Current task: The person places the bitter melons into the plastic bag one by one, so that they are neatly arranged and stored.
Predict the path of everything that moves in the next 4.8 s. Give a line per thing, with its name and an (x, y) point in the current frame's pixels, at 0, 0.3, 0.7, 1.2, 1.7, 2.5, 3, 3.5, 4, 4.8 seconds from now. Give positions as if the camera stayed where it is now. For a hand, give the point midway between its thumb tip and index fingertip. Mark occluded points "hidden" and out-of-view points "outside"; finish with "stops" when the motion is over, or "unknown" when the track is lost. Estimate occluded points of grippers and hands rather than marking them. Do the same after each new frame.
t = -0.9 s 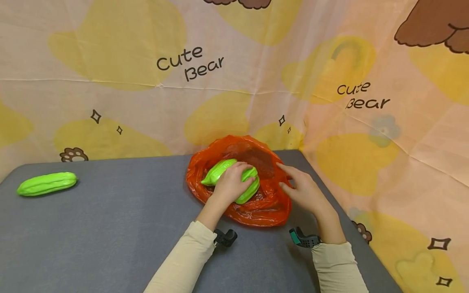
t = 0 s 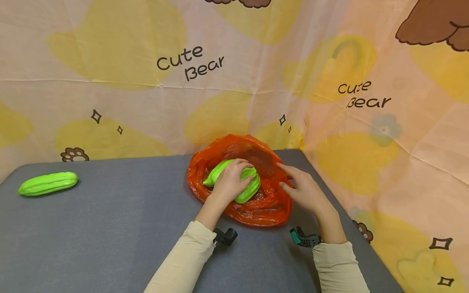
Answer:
left hand: (251, 173) (248, 170) (241, 165) (228, 161) (206, 161) (167, 165) (142, 171) (111, 178) (95, 180) (73, 171)

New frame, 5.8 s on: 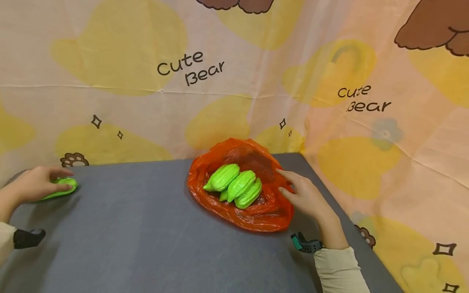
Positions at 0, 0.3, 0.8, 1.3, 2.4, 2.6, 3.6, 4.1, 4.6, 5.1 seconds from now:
green bitter melon: (51, 189) (50, 189) (56, 192) (70, 196) (120, 196) (130, 198) (169, 199) (170, 196) (165, 193) (170, 189)
left hand: (68, 182) (59, 184) (67, 186) (84, 185) (133, 186) (142, 188) (180, 189) (178, 192) (171, 183) (175, 176)

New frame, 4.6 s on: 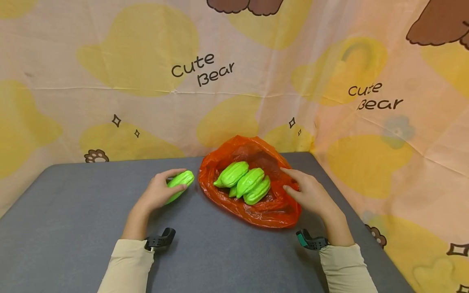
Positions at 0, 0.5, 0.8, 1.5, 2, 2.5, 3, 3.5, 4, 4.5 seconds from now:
green bitter melon: (177, 186) (181, 182) (190, 179) (212, 176) (223, 170) (232, 167) (236, 167) (239, 168) (243, 169) (245, 170)
left hand: (183, 178) (187, 171) (193, 167) (218, 165) (228, 161) (237, 159) (242, 160) (246, 159) (250, 158) (253, 158)

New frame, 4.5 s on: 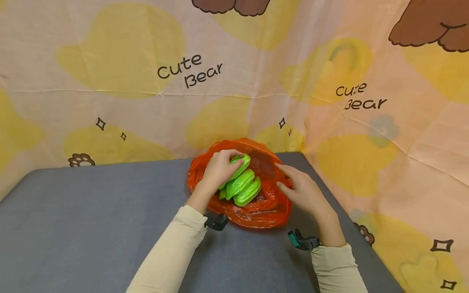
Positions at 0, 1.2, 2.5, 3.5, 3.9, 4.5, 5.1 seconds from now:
left hand: (242, 159) (241, 166) (239, 169) (219, 176) (207, 183) (198, 190) (195, 196)

